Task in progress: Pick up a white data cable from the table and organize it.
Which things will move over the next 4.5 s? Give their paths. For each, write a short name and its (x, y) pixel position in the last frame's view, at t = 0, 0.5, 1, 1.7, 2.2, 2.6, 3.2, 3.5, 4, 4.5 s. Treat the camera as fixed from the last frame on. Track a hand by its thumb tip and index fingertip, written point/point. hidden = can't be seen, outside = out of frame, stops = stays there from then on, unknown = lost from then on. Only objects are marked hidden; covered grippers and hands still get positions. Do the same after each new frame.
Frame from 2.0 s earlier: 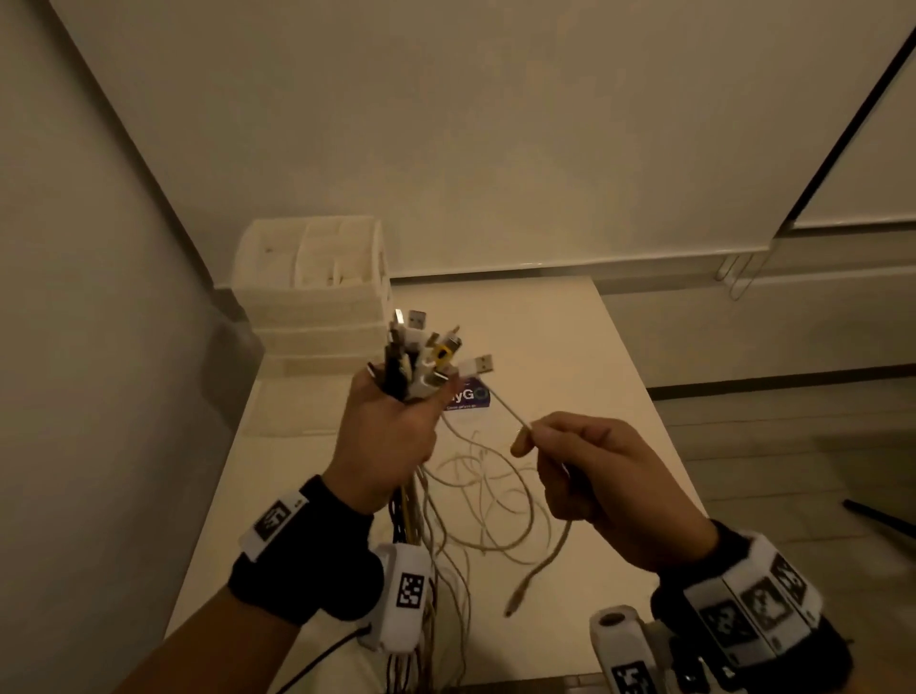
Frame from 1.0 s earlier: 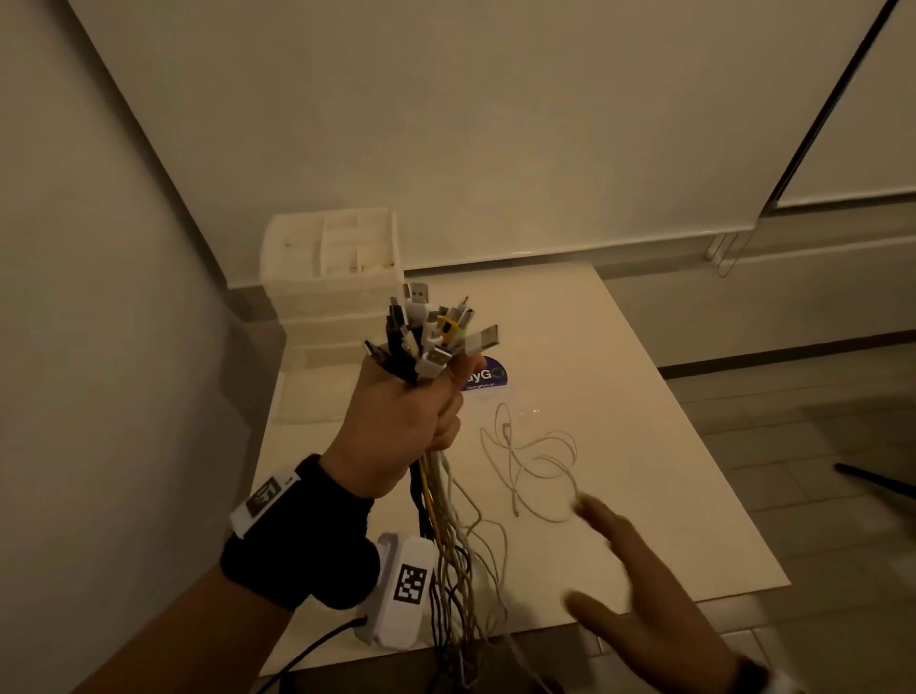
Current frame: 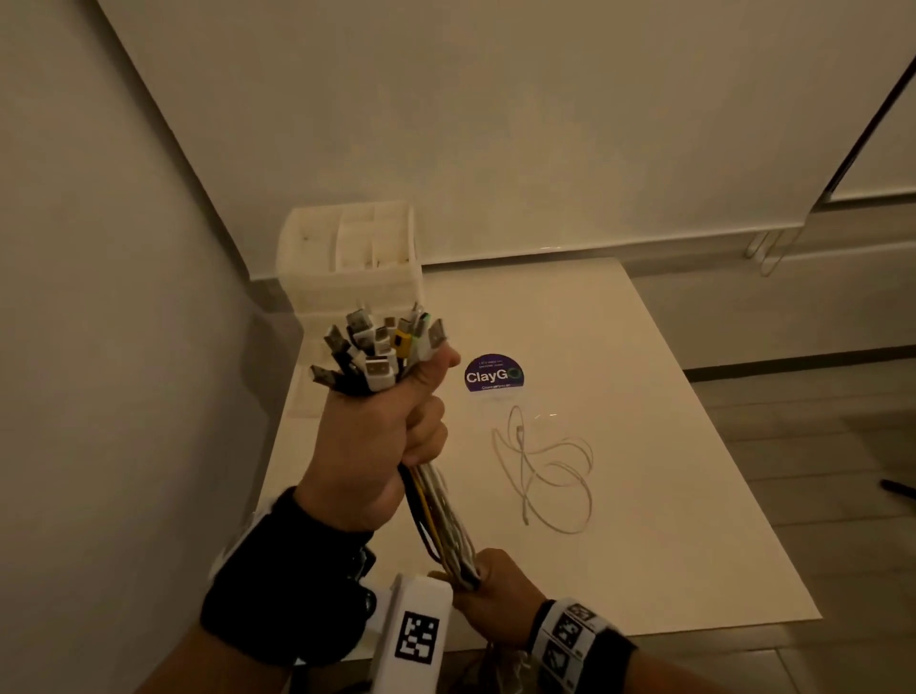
bundle of mixed data cables: (419, 472) (433, 437) (454, 427) (461, 435) (490, 425) (417, 408) (458, 441) (482, 441) (385, 438) (488, 448)
white data cable: (540, 469) (540, 469) (546, 434) (606, 421) (485, 360) (472, 426) (531, 478) (543, 471) (559, 446) (556, 487)
left hand: (449, 351)/(454, 367) (440, 315)/(448, 322) (442, 295)/(475, 316) (466, 308)/(498, 335) (489, 307)/(527, 328) (398, 265)/(418, 308) (534, 397)/(532, 396) (533, 376)/(537, 384) (372, 304)/(377, 323) (526, 386)/(543, 376)
right hand: (425, 580)/(476, 608) (551, 464)/(549, 463) (559, 461)/(550, 445) (588, 345)/(584, 353) (496, 382)/(498, 383) (518, 441)/(503, 464) (544, 402)/(585, 438) (573, 360)/(579, 420) (574, 473)/(602, 521) (558, 390)/(566, 431)

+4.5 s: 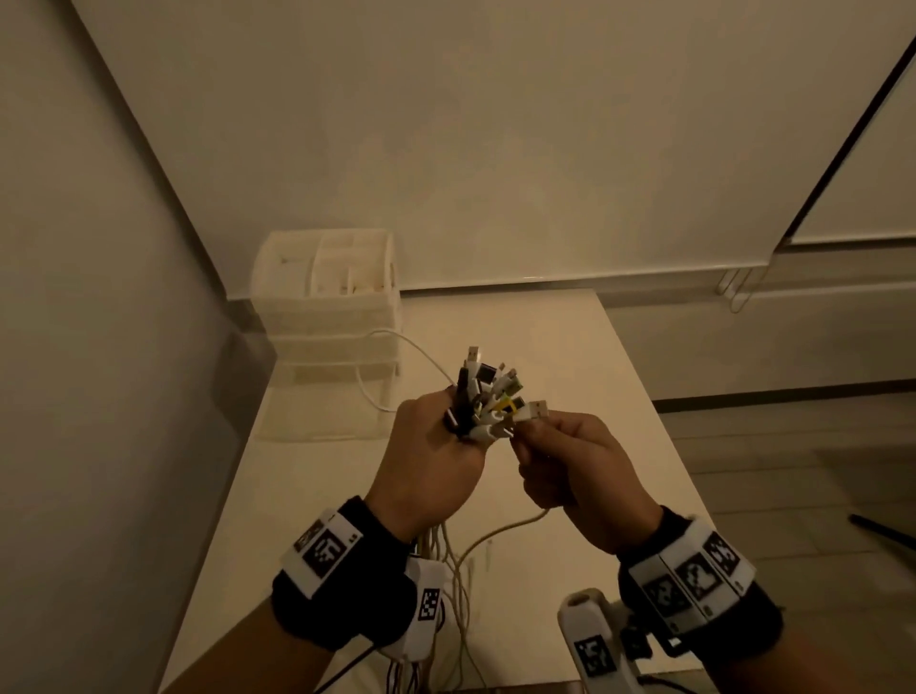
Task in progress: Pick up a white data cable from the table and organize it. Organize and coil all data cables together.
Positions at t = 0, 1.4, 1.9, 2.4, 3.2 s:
bundle of mixed data cables: (452, 479) (346, 470) (308, 476) (319, 504) (291, 436)
white data cable: (501, 529) (457, 454) hidden hidden hidden
left hand: (493, 418)/(509, 408) (345, 331)/(349, 361) (325, 343)/(339, 373) (357, 369)/(370, 390) (249, 230)/(268, 265)
right hand: (523, 423)/(529, 465) (539, 536)/(549, 577) unknown

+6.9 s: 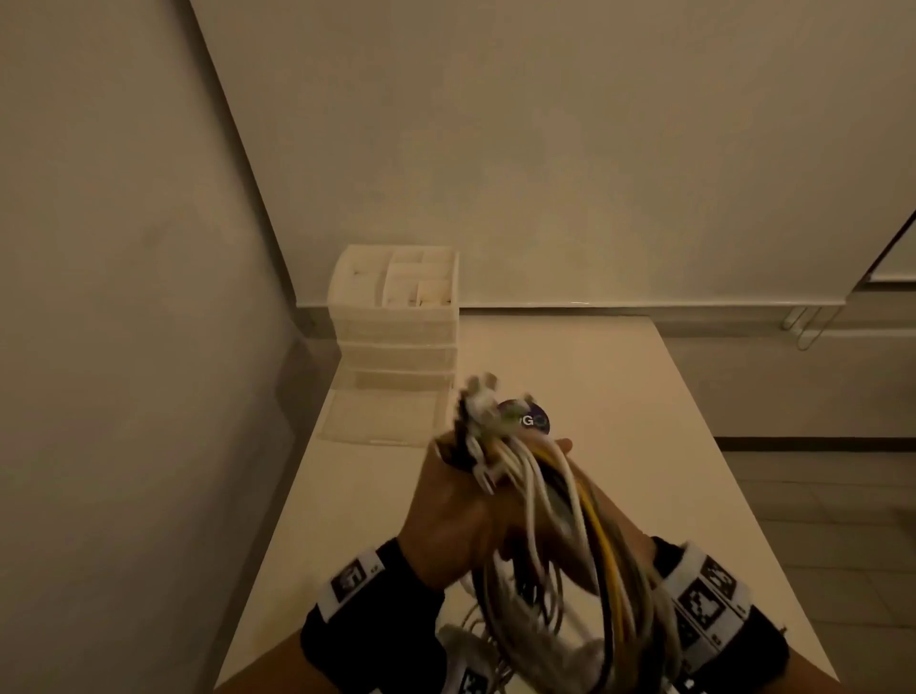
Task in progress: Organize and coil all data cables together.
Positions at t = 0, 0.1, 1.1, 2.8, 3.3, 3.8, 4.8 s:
bundle of mixed data cables: hidden (538, 469) (462, 272) (521, 418) (470, 369) (502, 408) (445, 250)

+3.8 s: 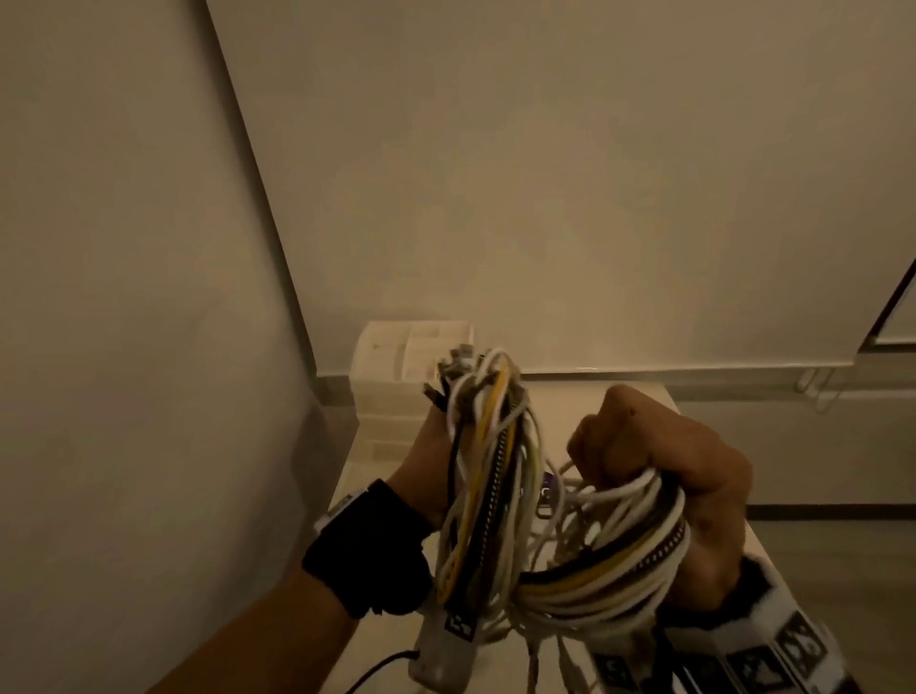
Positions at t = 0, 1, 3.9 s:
bundle of mixed data cables: (522, 515) (465, 360) (472, 422)
left hand: (502, 361)/(544, 390) (445, 260)/(451, 274) (450, 379)/(448, 376)
right hand: (588, 465)/(616, 505) (385, 509)/(403, 523) (502, 511)/(466, 468)

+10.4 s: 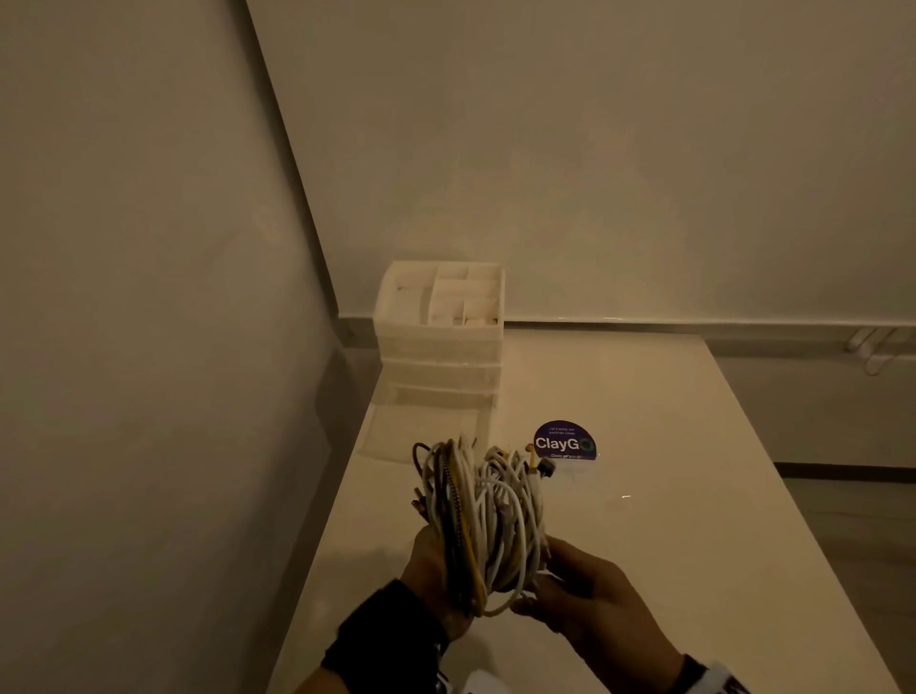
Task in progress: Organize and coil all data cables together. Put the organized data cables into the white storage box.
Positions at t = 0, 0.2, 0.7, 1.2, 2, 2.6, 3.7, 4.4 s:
bundle of mixed data cables: (484, 522) (454, 520) (449, 519) (443, 518) (487, 517) (505, 520) (429, 410) (442, 399)
left hand: (471, 498)/(516, 510) (445, 503)/(488, 509) unknown

